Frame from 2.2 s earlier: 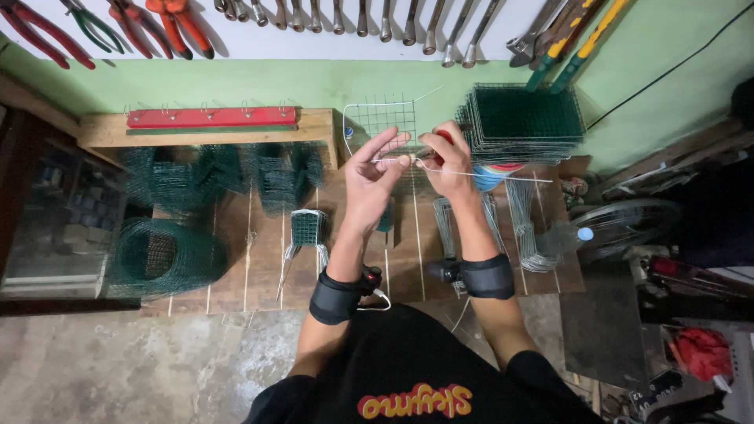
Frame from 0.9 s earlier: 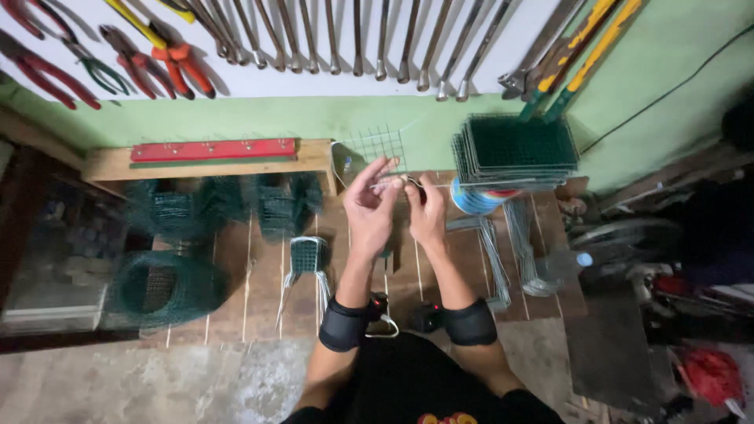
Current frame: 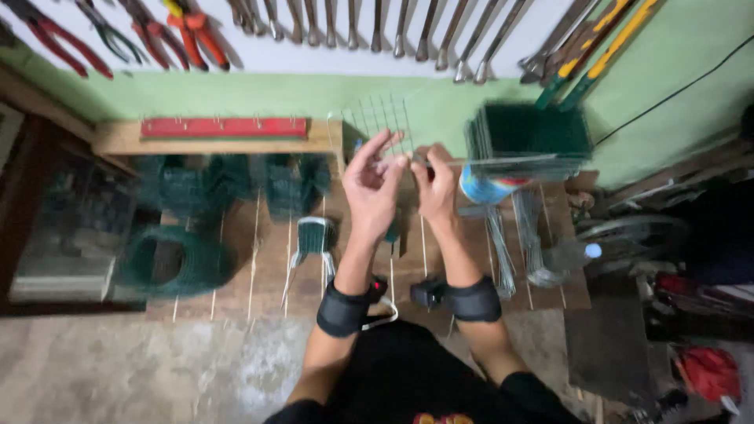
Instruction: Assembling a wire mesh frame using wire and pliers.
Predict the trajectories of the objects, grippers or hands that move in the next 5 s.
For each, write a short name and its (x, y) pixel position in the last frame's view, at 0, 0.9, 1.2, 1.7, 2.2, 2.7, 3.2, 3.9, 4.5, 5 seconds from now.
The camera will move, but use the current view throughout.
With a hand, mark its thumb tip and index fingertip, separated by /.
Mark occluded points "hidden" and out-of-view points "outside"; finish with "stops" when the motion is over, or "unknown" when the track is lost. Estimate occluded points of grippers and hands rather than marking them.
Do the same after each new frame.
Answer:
small green wire mesh panel: (382, 122) (389, 108) (398, 114) (391, 101) (393, 105) (394, 105) (393, 97) (410, 105) (401, 99) (394, 101)
bent silver wire frame: (415, 158) (424, 134) (431, 131) (425, 137) (424, 139) (425, 140) (423, 129) (431, 142) (424, 137) (431, 138)
red-handled pliers: (424, 165) (438, 152) (441, 152) (438, 149) (432, 152) (431, 153) (423, 146) (467, 130) (477, 123) (452, 140)
left hand: (400, 156)/(386, 125) (418, 142)/(405, 114) (422, 139)/(416, 120) (416, 141)/(402, 110) (413, 144)/(403, 114) (414, 143)/(405, 114) (411, 133)/(402, 104) (418, 138)/(414, 101) (412, 137)/(409, 96) (418, 144)/(408, 118)
right hand: (410, 159)/(415, 155) (428, 145)/(428, 145) (432, 143)/(432, 158) (429, 147)/(421, 136) (429, 148)/(418, 144) (428, 149)/(413, 152) (428, 138)/(405, 140) (434, 151)/(447, 113) (439, 151)/(461, 115) (447, 151)/(432, 118)

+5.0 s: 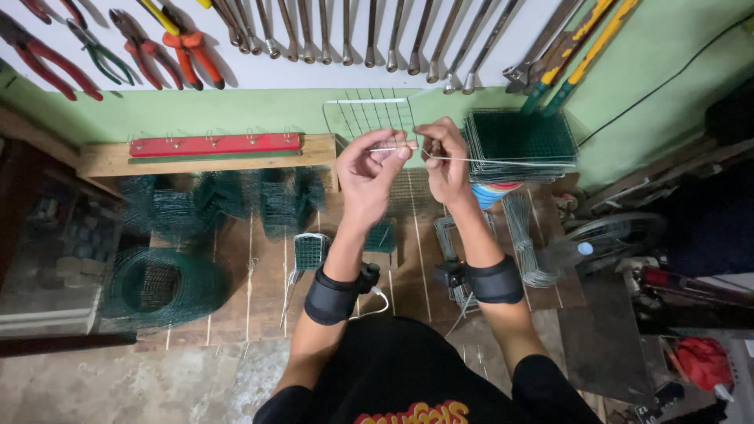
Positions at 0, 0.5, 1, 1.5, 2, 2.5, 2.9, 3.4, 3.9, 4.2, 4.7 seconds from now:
small green wire mesh panel: (379, 117) (375, 133) (376, 133) (376, 140) (376, 144) (378, 143) (382, 147) (383, 149) (391, 158) (396, 161) (396, 162)
bent silver wire frame: (415, 148) (412, 160) (413, 161) (408, 164) (408, 163) (407, 170) (413, 173) (412, 175) (413, 176) stops
red-handled pliers: (434, 148) (437, 170) (424, 161) (420, 173) (411, 189) (413, 182) (417, 185) (415, 188) (413, 193) (412, 198) (411, 203)
left hand: (403, 155)/(393, 132) (405, 165)/(393, 145) (406, 166)/(394, 149) (401, 169)/(389, 154) (396, 169)/(385, 159) (399, 175)/(383, 155) (405, 180)/(389, 160) (403, 180)/(387, 161) (405, 181)/(395, 170) (406, 183)/(399, 176) (405, 184)/(401, 179)
right hand: (430, 158)/(415, 131) (417, 168)/(423, 153) (418, 166)/(426, 157) (409, 164)/(414, 164) (412, 167)/(406, 166) (412, 181)/(404, 168) (419, 180)/(399, 178) (419, 180)/(391, 184) (422, 184)/(398, 188) (422, 188)/(403, 183) (423, 187)/(396, 184)

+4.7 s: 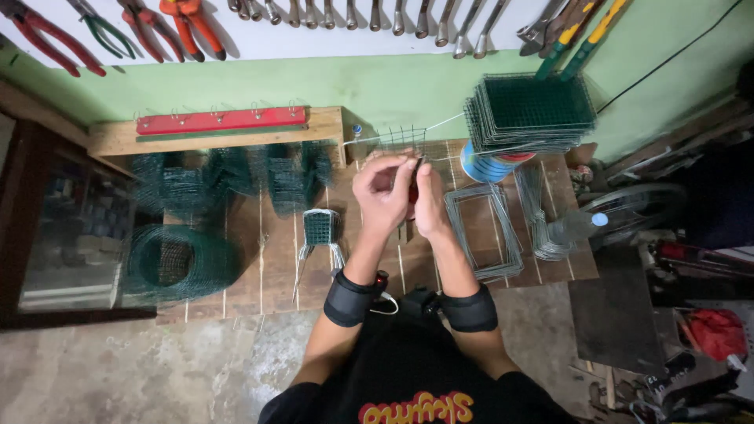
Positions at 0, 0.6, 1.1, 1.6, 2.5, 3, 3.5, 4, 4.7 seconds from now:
small green wire mesh panel: (398, 140) (385, 130) (396, 131) (393, 120) (384, 116) (397, 121) (429, 137) (479, 143) (486, 151)
bent silver wire frame: (419, 159) (416, 164) (416, 173) (416, 167) (417, 149) (425, 153) (454, 170) (499, 175) (503, 184)
red-handled pliers: (416, 183) (418, 173) (440, 151) (440, 150) (428, 171) (445, 172) (471, 188) (503, 203) (506, 208)
left hand: (409, 164)/(404, 159) (400, 165)/(390, 145) (403, 167)/(391, 126) (403, 166)/(396, 131) (406, 152)/(393, 126) (414, 160)/(408, 129) (443, 172)/(439, 146) (473, 184)/(471, 155) (485, 187)/(470, 157)
right hand: (428, 166)/(400, 163) (416, 169)/(405, 159) (415, 179)/(431, 148) (412, 176)/(433, 154) (405, 166)/(407, 153) (428, 154)/(424, 150) (467, 172)/(465, 168) (510, 174)/(506, 172) (514, 185)/(500, 174)

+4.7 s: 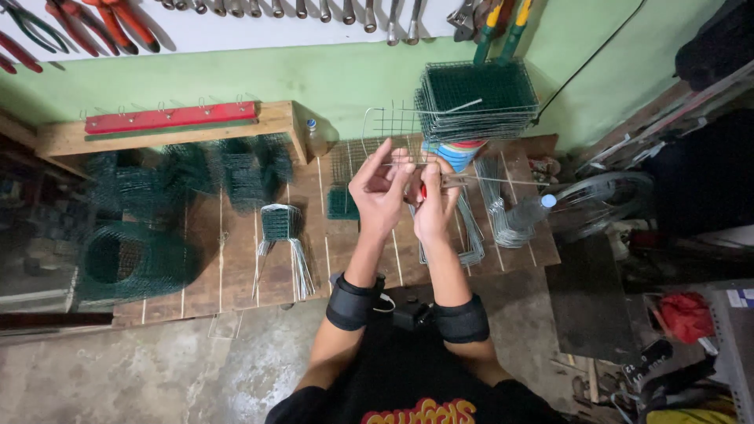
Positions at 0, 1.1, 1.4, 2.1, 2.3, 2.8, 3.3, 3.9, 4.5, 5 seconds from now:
small green wire mesh panel: (404, 133) (373, 121) (368, 119) (356, 92) (361, 98) (365, 88) (364, 89) (350, 112) (351, 113) (355, 125)
bent silver wire frame: (424, 165) (401, 146) (391, 142) (377, 123) (380, 128) (389, 124) (390, 120) (367, 143) (368, 146) (370, 155)
red-handled pliers: (429, 188) (404, 166) (392, 170) (390, 128) (392, 119) (398, 131) (406, 141) (380, 126) (379, 135) (384, 134)
left hand: (408, 168)/(390, 139) (388, 154)/(378, 129) (375, 150)/(368, 127) (361, 132)/(351, 95) (363, 135)/(358, 98) (375, 134)/(362, 97) (374, 129)/(359, 98) (350, 148)/(348, 113) (348, 152)/(344, 114) (351, 157)/(353, 121)
right hand: (432, 165)/(422, 155) (402, 158)/(392, 166) (393, 153)/(386, 174) (370, 127)/(383, 117) (371, 134)/(384, 116) (379, 136)/(389, 125) (389, 136)/(400, 153) (360, 158)/(378, 124) (360, 152)/(382, 128) (367, 168)/(380, 128)

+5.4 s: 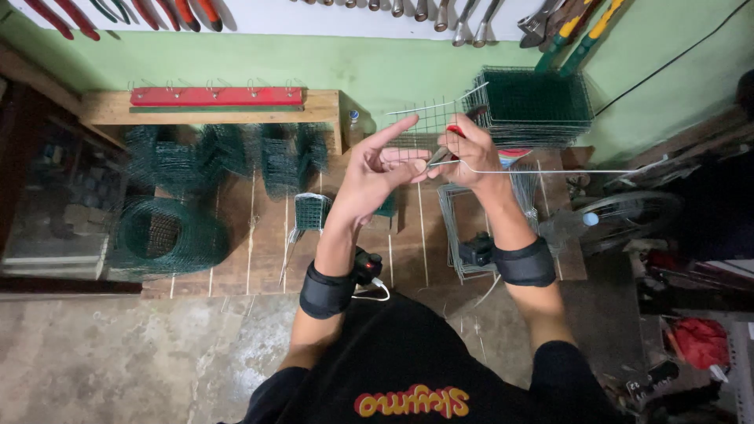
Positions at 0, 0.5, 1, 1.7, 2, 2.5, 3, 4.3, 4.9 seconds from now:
small green wire mesh panel: (424, 127) (408, 124) (378, 123) (344, 180) (335, 175) (370, 147) (410, 123) (429, 114) (427, 104)
bent silver wire frame: (434, 165) (428, 163) (400, 154) (372, 196) (376, 185) (389, 182) (417, 161) (438, 156) (432, 145)
red-handled pliers: (448, 144) (437, 160) (420, 165) (393, 167) (403, 172) (417, 178) (439, 174) (456, 170) (460, 152)
left hand: (417, 166)/(415, 117) (415, 168)/(412, 142) (386, 162)/(379, 139) (327, 181)/(323, 163) (341, 183)/(340, 161) (365, 178)/(359, 144) (396, 172)/(390, 127) (420, 158)/(409, 114) (414, 144)/(405, 110)
right hand: (426, 180)/(440, 143) (418, 173)/(427, 149) (402, 174)/(406, 161) (368, 172)/(380, 181) (387, 158)/(379, 155) (402, 162)/(396, 176) (437, 149)/(425, 159) (462, 142)/(449, 156) (457, 134)/(447, 150)

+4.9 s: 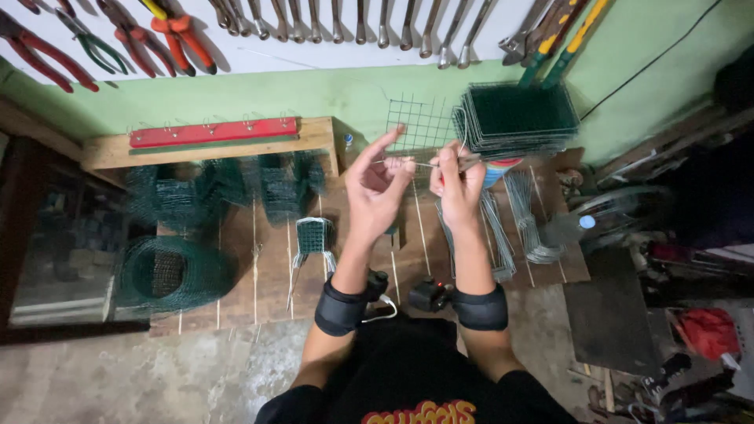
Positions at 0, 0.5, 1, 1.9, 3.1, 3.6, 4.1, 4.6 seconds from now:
small green wire mesh panel: (416, 127) (391, 125) (403, 119) (400, 117) (408, 136) (420, 136) stops
bent silver wire frame: (424, 165) (414, 154) (421, 144) (419, 145) (431, 166) (440, 171) (435, 163) (427, 159)
red-handled pliers: (452, 170) (445, 161) (419, 185) (417, 186) (431, 172) (436, 162) (430, 166) (426, 181)
left hand: (407, 166)/(395, 134) (394, 163)/(397, 138) (407, 157)/(408, 127) (404, 157)/(401, 128) (410, 173)/(409, 141) (419, 178)/(423, 141) (415, 171)/(415, 135) (409, 171)/(415, 139)
right hand: (447, 153)/(439, 168) (435, 152)/(431, 160) (421, 165)/(414, 183) (418, 164)/(411, 185) (418, 170)/(417, 151) (419, 179)/(424, 147) (418, 179)/(412, 154) (418, 177)/(410, 183)

